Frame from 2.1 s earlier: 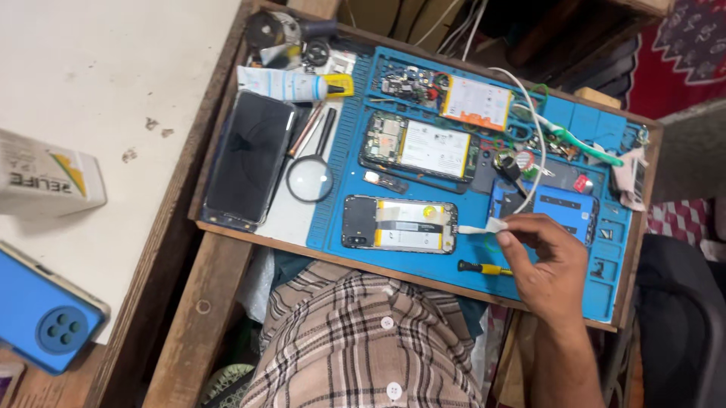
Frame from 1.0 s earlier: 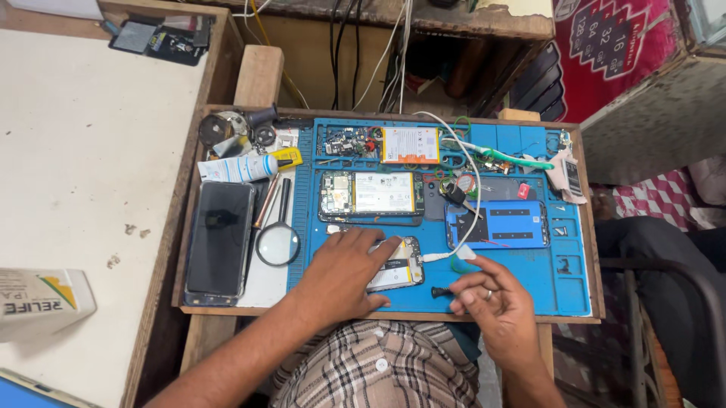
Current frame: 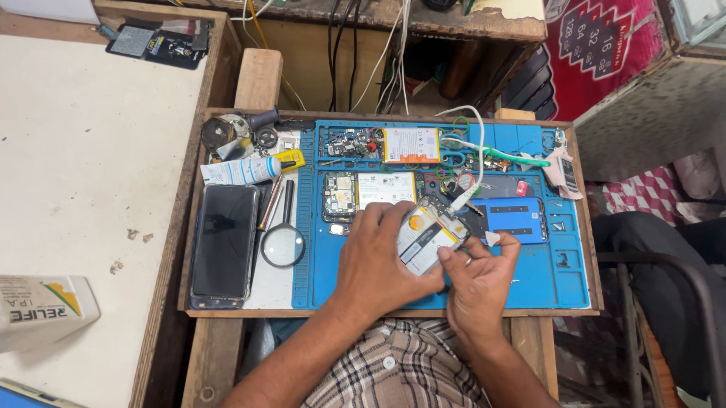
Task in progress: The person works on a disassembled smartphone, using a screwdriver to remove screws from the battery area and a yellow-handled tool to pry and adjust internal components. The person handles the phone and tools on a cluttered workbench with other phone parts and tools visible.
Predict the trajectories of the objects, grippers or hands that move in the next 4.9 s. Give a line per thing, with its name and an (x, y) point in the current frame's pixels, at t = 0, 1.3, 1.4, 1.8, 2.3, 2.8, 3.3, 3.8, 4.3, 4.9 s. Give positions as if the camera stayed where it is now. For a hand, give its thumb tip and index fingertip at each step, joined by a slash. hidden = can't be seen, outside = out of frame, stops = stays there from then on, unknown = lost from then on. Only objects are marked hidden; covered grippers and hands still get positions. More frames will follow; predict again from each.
opened smartphone with exposed battery and black flex strip: (422, 243) (424, 304) (425, 305) (426, 306) (427, 308) (425, 310) stops
white charging cable: (482, 153) (422, 177) (424, 177) (429, 177) (431, 177) (424, 178) (423, 177) (425, 174) (422, 180) (426, 180)
small piece of white tape: (492, 238) (416, 263) (416, 262) (417, 266) (418, 266) (412, 264) (411, 263) (414, 263) (415, 268) (414, 272)
left hand: (438, 266)/(408, 205) (408, 271)/(421, 232) (409, 271)/(421, 232) (411, 273)/(422, 232) (420, 266)/(426, 245) (413, 263)/(422, 255) (412, 264)/(421, 253) (413, 266)/(421, 253) (410, 265)/(420, 255) (416, 268)/(424, 261)
right hand: (445, 253)/(487, 231) (432, 269)/(436, 261) (431, 266)/(433, 256) (432, 264)/(429, 249) (434, 264)/(426, 251) (423, 267)/(422, 252) (422, 266)/(420, 253) (432, 276)/(419, 254) (430, 263)/(437, 242) (421, 270)/(437, 225)

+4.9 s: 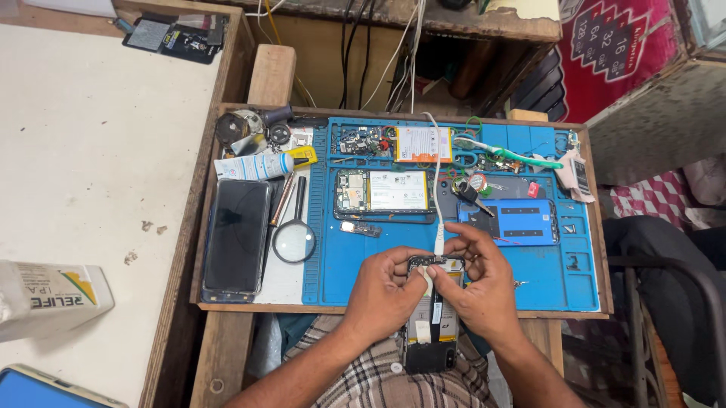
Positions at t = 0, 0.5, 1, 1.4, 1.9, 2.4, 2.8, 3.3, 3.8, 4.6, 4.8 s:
right hand: (431, 271)/(449, 226) (435, 269)/(456, 228) (440, 271)/(445, 259) (437, 271)/(442, 258) (435, 274)/(439, 263) (437, 271)/(438, 260) (437, 273)/(438, 264) (436, 264)/(441, 258) (438, 267)/(439, 260) (437, 272)/(445, 264) (435, 269)/(446, 264)

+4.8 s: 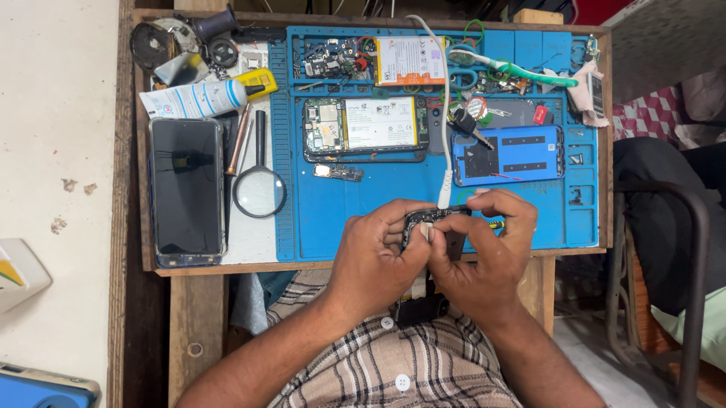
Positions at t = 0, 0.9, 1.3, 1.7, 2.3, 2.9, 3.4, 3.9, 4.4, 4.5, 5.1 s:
left hand: (426, 229)/(433, 212) (428, 228)/(434, 215) (429, 228)/(434, 212) (425, 225)/(433, 208) (424, 226)/(432, 211) (424, 225)/(431, 211) (415, 231)/(434, 206) (426, 227)/(434, 206) (423, 221)/(437, 210) (419, 221)/(435, 210) (415, 220)/(433, 205)

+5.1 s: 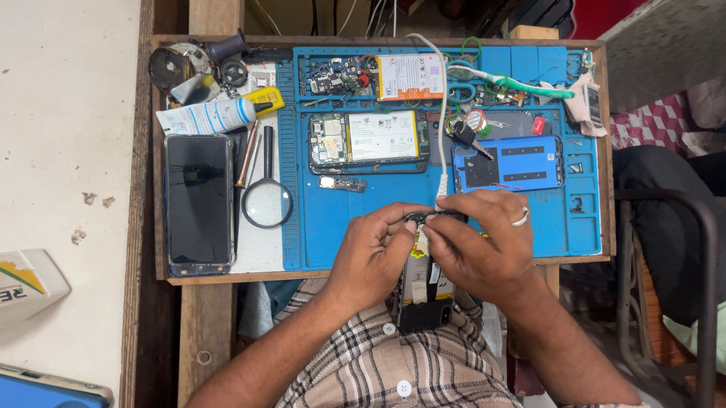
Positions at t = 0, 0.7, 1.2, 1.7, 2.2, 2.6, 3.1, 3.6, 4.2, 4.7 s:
opened smartphone with exposed battery and black flex strip: (427, 273) (423, 273) (422, 271) (423, 286) (426, 286) (427, 278) (371, 233) (382, 253) (334, 236) (279, 237)
white charging cable: (442, 118) (436, 119) (435, 109) (444, 109) (438, 118) (431, 118) (322, 89) (360, 103) (269, 80) (189, 77)
small piece of white tape: (420, 238) (415, 240) (415, 232) (420, 243) (419, 242) (419, 236) (345, 205) (366, 222) (301, 206) (239, 209)
left hand: (412, 227)/(430, 213) (407, 227)/(425, 213) (410, 228)/(426, 211) (414, 235)/(428, 216) (418, 229)/(427, 219) (412, 221)/(424, 210) (338, 194)/(347, 178) (360, 211)/(369, 194) (290, 196)/(294, 181) (224, 195)/(228, 178)
right hand: (432, 225)/(436, 222) (427, 237)/(424, 230) (422, 240)/(423, 224) (416, 270)/(424, 232) (417, 293)/(421, 235) (439, 284)/(440, 223) (496, 208)/(500, 191) (463, 213)/(469, 198) (560, 163)/(566, 158) (411, 204)/(411, 191)

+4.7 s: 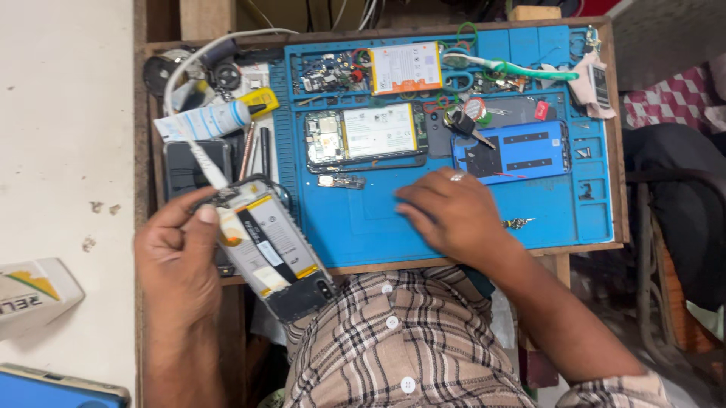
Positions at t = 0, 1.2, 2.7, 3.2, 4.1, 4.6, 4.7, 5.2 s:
opened smartphone with exposed battery and black flex strip: (272, 249) (374, 250) (384, 258) (387, 258) (385, 261) (388, 264) stops
white charging cable: (169, 91) (336, 100) (361, 108) (367, 105) (369, 109) stops
small piece of white tape: (230, 223) (355, 215) (369, 225) (371, 228) (373, 231) (377, 233) stops
small black plastic phone cover plate: hidden (425, 168) (402, 207) (386, 205) (381, 209) (381, 210) (382, 212) (389, 210)
left hand: (213, 210)/(218, 191) (347, 201)/(359, 188) (364, 212)/(377, 198) (355, 212)/(378, 196) (366, 215)/(380, 203) (373, 218)/(381, 204) stops
right hand: (407, 208)/(407, 195) (447, 178)/(442, 163) (432, 197)/(432, 181) (416, 213)/(414, 193) (399, 222)/(402, 199) (400, 217)/(400, 200) (400, 217)/(402, 200) (413, 210)/(413, 185)

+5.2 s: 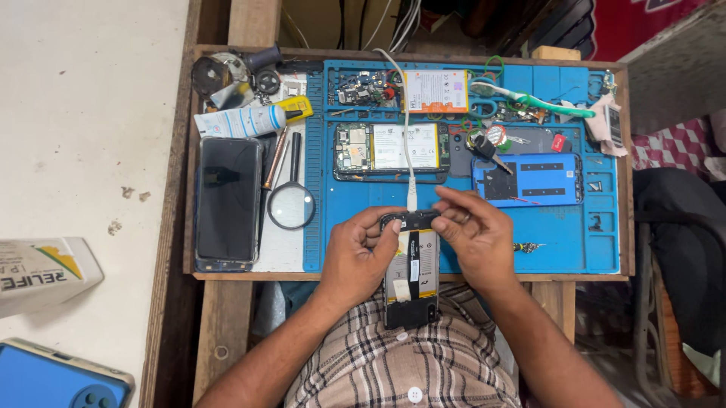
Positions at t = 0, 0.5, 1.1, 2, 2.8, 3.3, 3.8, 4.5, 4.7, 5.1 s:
opened smartphone with exposed battery and black flex strip: (411, 270) (413, 271) (413, 272) (415, 279) (383, 262) (341, 258) (366, 263) (368, 264) (369, 264) (379, 261)
white charging cable: (406, 125) (415, 126) (425, 125) (432, 131) (374, 130) (334, 123) (372, 130) (377, 129) (379, 130) (367, 131)
small black plastic phone cover plate: (412, 220) (413, 224) (417, 225) (422, 227) (382, 207) (339, 206) (371, 214) (373, 215) stops
yellow and black screwdriver: (520, 247) (520, 247) (520, 247) (520, 247) (520, 247) (505, 242) (484, 180) (444, 184) (452, 186) (456, 182)
left hand: (399, 226)/(406, 214) (403, 228)/(410, 216) (409, 235)/(414, 221) (413, 234)/(418, 230) (369, 216)/(373, 208) (329, 212)/(334, 204) (361, 216)/(369, 211) (364, 221)/(372, 218) stops
right hand: (434, 222)/(435, 199) (437, 224)/(436, 212) (427, 227)/(436, 215) (434, 229)/(437, 214) (480, 221)/(474, 202) (509, 251)/(513, 239) (472, 192)/(512, 156) (437, 193)/(483, 164) (445, 193)/(502, 165) (447, 191)/(507, 163)

